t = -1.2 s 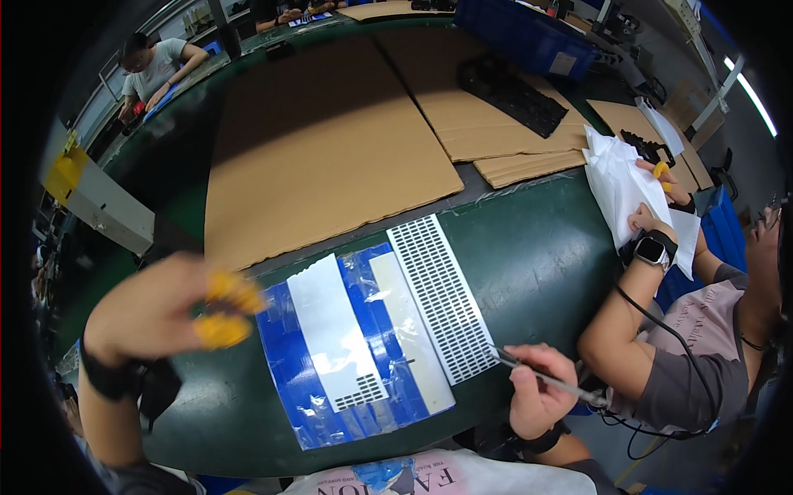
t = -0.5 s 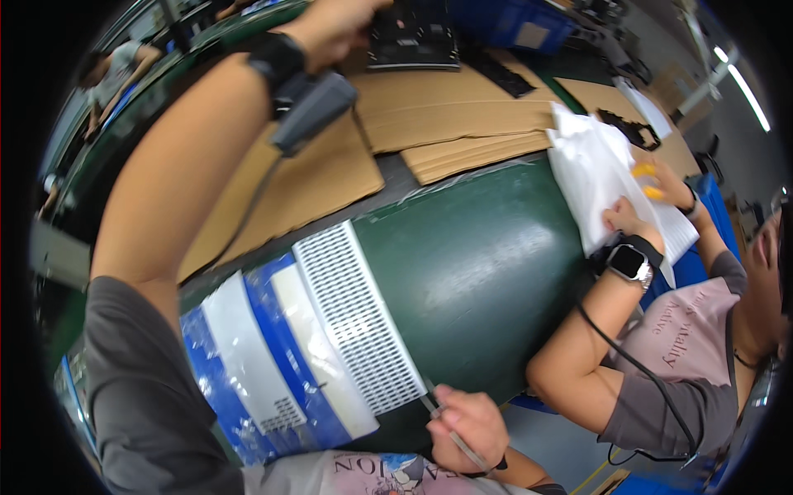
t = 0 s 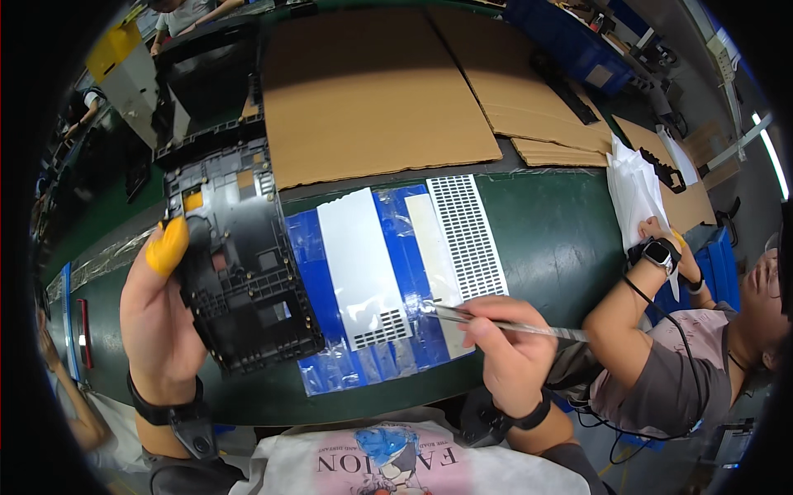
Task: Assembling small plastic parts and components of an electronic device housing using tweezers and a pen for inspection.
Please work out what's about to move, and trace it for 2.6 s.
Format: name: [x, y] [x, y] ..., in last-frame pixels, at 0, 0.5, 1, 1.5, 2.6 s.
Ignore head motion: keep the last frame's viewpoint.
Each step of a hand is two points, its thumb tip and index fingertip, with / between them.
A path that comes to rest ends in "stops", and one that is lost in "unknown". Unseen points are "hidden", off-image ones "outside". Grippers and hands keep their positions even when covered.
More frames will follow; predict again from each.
black plastic device housing: [229, 223] [213, 272] [192, 252] [215, 279] [193, 248]
metal tweezers: [511, 325] [457, 289] [460, 291] [381, 326] [485, 282]
left hand: [184, 221]/[216, 193] [240, 305]/[246, 261] [245, 284]/[250, 249] [282, 300]/[289, 263] [272, 335]/[254, 246]
right hand: [477, 326]/[481, 310] [436, 293]/[440, 275] [437, 296]/[441, 277] [357, 337]/[364, 306] [462, 286]/[467, 267]

